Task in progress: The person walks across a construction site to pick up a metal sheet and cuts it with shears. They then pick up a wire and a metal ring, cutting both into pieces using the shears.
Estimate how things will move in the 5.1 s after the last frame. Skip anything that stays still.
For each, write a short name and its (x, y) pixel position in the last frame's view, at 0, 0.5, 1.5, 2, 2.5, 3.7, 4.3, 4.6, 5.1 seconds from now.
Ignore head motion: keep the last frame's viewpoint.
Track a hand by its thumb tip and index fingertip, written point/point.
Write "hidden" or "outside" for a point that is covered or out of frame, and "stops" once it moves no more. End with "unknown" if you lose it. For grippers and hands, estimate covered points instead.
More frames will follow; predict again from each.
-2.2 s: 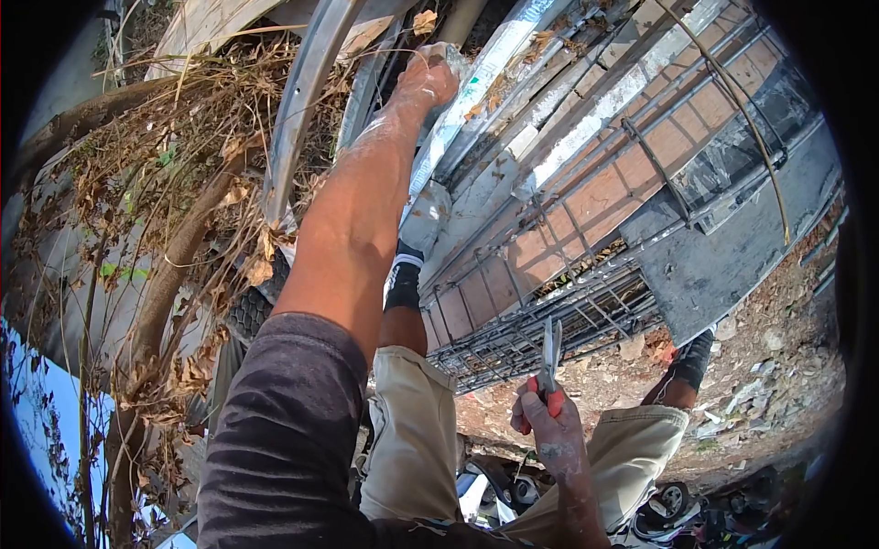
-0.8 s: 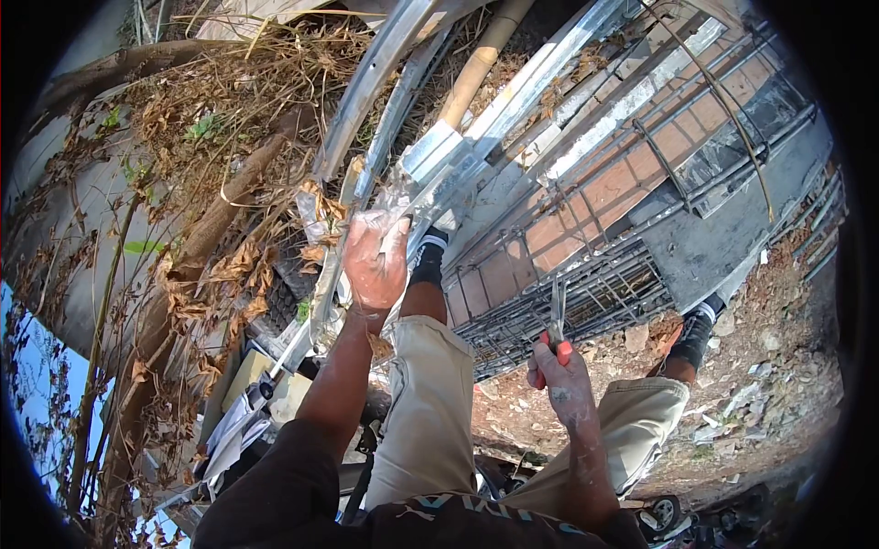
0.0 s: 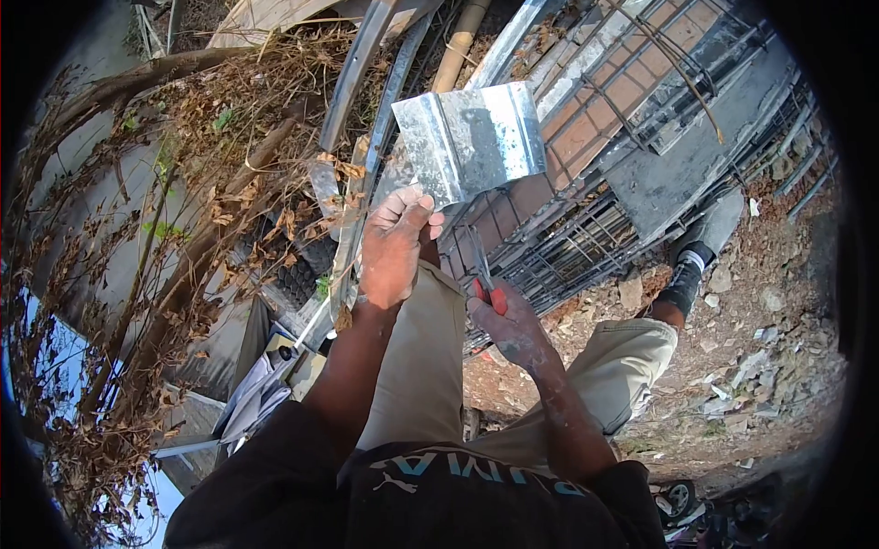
red-handled metal shears: (485, 277) (458, 274) (436, 284) (436, 285) (435, 285) (435, 287) stops
ribbed galvanized metal sheet: (467, 143) (453, 166) (441, 191) (444, 194) (443, 195) (441, 199) stops
left hand: (424, 203)/(424, 193) (415, 219)/(415, 209) (412, 249)/(405, 236) (417, 256)/(407, 239) (417, 256)/(408, 240) (403, 245)/(400, 244) (403, 249)/(400, 247) (403, 250)/(401, 245) (384, 221)/(390, 230)
right hand: (472, 307)/(473, 298) (447, 296)/(450, 293) (427, 304)/(436, 305) (425, 304)/(434, 299) (425, 304)/(436, 306) (429, 309)/(438, 309) (431, 311)/(440, 314) stops

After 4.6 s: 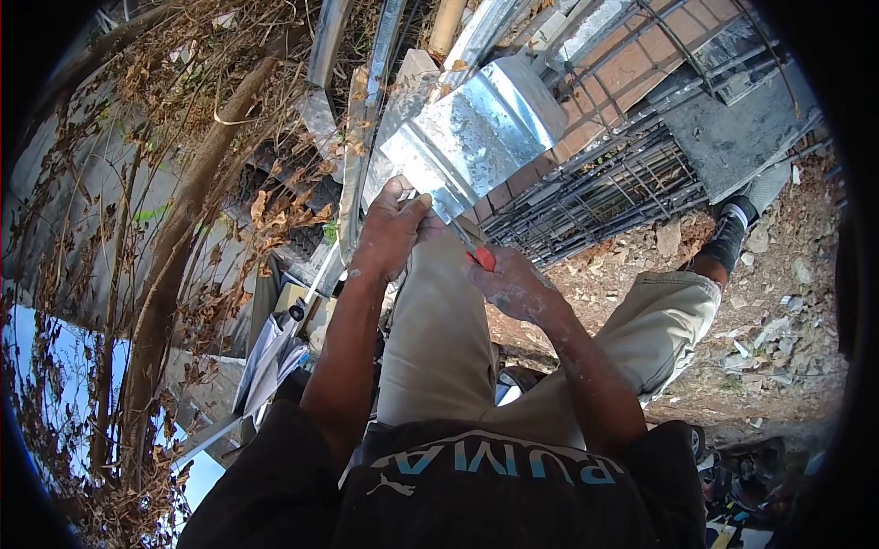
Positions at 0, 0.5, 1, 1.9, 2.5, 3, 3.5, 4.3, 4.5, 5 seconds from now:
ribbed galvanized metal sheet: (472, 137) (469, 136) (470, 146) (471, 145) (480, 153) (480, 158) (485, 160) (483, 161) (478, 158) (483, 165)
left hand: (429, 197)/(425, 191) (402, 163)/(409, 172) (407, 160)/(414, 160) (407, 166)/(412, 171) (416, 174)/(415, 185) (414, 176)/(415, 188) (419, 178)/(417, 191) (420, 179)/(417, 193) (415, 161)/(425, 176) (422, 157)/(435, 167)
right hand: (469, 269)/(479, 273) (468, 267)/(480, 276) (466, 271)/(479, 283) (462, 275)/(470, 285) (467, 275)/(477, 286) (464, 275)/(477, 295) (463, 279)/(480, 299) (465, 279)/(478, 290) stops

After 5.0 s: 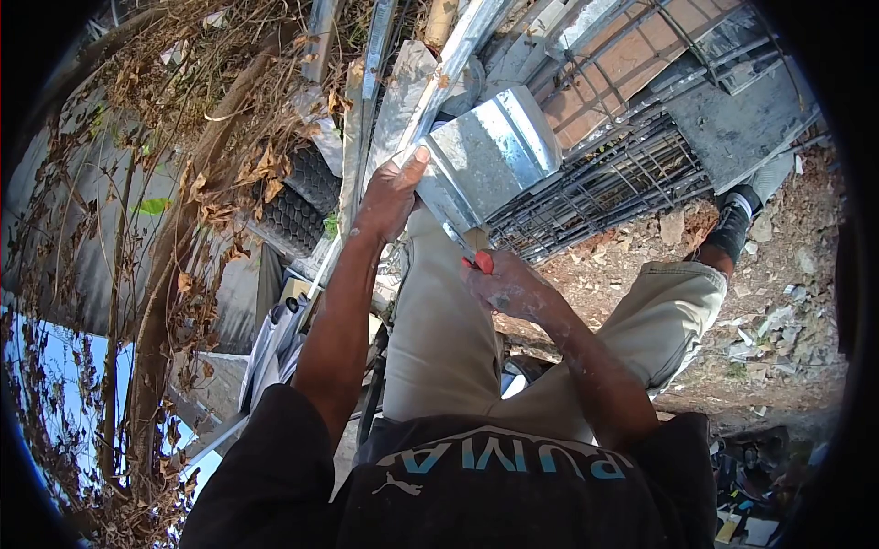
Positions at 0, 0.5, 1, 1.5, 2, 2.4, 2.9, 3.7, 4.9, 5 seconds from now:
red-handled metal shears: (471, 253) (469, 254) (469, 258) (471, 262) stops
ribbed galvanized metal sheet: (485, 156) (483, 158) (482, 160) (483, 163) (481, 164) (483, 166) (483, 169) (485, 170) stops
left hand: (422, 150)/(435, 159) (420, 155)/(437, 163) (418, 157)/(434, 166) (418, 163)/(432, 166) (407, 167)/(426, 165) (411, 167)/(429, 170) (412, 169)/(429, 164) (416, 169)/(432, 172) (414, 177)/(437, 193) (415, 178)/(437, 194)
right hand: (463, 274)/(476, 284) (460, 275)/(473, 280) (466, 276)/(480, 284) (465, 283)/(477, 293) (462, 301)/(469, 306) (462, 305)/(474, 308) (460, 298)/(474, 298) (463, 283)/(478, 286) stops

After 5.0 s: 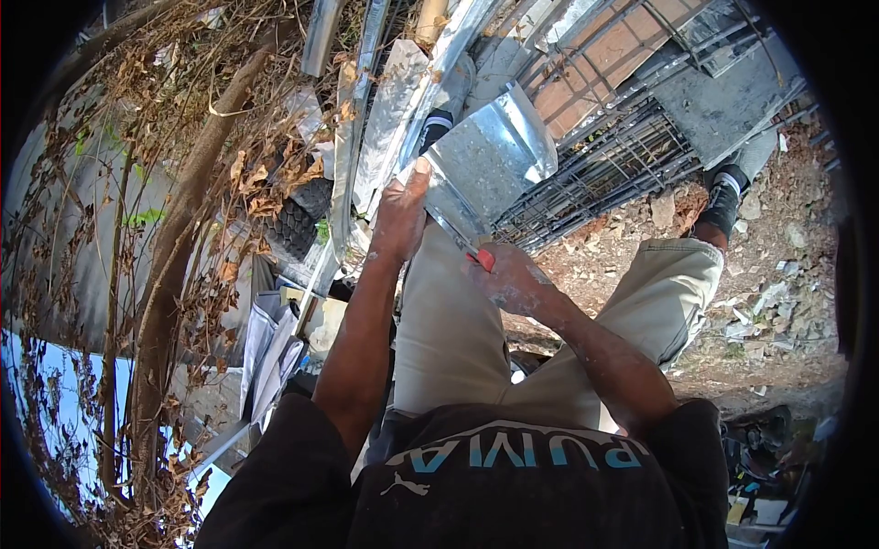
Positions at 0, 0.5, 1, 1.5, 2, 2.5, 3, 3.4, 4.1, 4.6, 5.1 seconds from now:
red-handled metal shears: (472, 251) (472, 251) (469, 250) (474, 244) (465, 252) (464, 253) (475, 251) (476, 254) (464, 260) (462, 259) (474, 269)
ribbed galvanized metal sheet: (488, 161) (490, 161) (490, 162) (489, 156) (488, 162) (491, 164) (492, 163) (491, 163) (488, 166) (493, 164) (512, 177)
left hand: (420, 164)/(440, 181) (420, 162)/(445, 183) (420, 171)/(438, 195) (419, 165)/(436, 193) (410, 166)/(432, 182) (413, 170)/(438, 187) (406, 163)/(442, 170) (411, 164)/(440, 172) (401, 167)/(429, 170) (401, 166)/(430, 165) (417, 167)/(449, 175)
right hand: (467, 269)/(477, 269) (466, 282)/(480, 276) (465, 274)/(479, 276) (470, 274)/(483, 270) (461, 284)/(472, 282) (457, 278)/(470, 280) (469, 273)/(480, 276) (470, 284)/(488, 286) (460, 294)/(473, 297) (458, 288)/(470, 296) (462, 289)/(483, 310)

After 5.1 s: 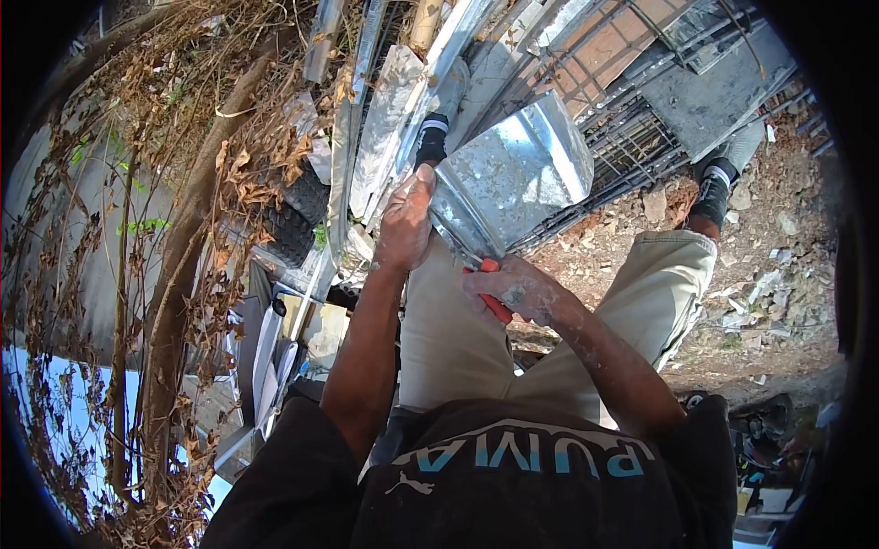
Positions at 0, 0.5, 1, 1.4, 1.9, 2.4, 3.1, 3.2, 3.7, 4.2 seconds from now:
red-handled metal shears: (477, 264) (475, 262) (481, 261) (504, 276) (533, 303) (564, 251) (563, 235) (562, 234) (560, 230) (555, 237)
ribbed galvanized metal sheet: (510, 176) (508, 175) (512, 174) (511, 171) (517, 128) (572, 115) (562, 113) (562, 114) (557, 115) (560, 121)
left hand: (420, 169)/(450, 176) (421, 173)/(436, 175) (427, 175)/(442, 175) (422, 176)/(437, 174) (503, 204)/(503, 180) (556, 197)/(554, 181) (551, 175)/(549, 159) (551, 173)/(546, 158) (578, 189)/(547, 157) (588, 203)/(572, 215)
right hand: (467, 283)/(487, 303) (464, 289)/(477, 298) (475, 294)/(482, 288) (503, 307)/(514, 305) (518, 336)/(524, 311) (542, 279)/(542, 265) (546, 273)/(548, 274) (543, 269)/(544, 271) (546, 251)/(539, 258) (536, 257)/(535, 259)

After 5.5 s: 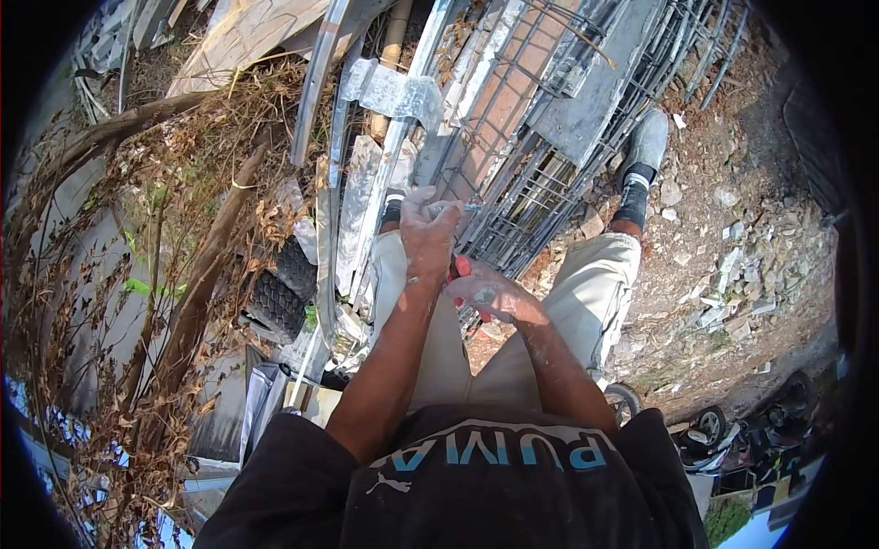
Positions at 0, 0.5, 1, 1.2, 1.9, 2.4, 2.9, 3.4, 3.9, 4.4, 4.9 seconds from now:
red-handled metal shears: (457, 266) (569, 309) (817, 342) hidden hidden hidden hidden hidden hidden hidden hidden
small thin metal strip: (456, 207) (607, 202) hidden hidden hidden hidden hidden hidden hidden hidden hidden
left hand: (458, 205)/(434, 191) (624, 208)/(614, 194) unknown
right hand: (453, 293)/(451, 291) (540, 346)/(529, 337) (820, 347)/(814, 341) unknown

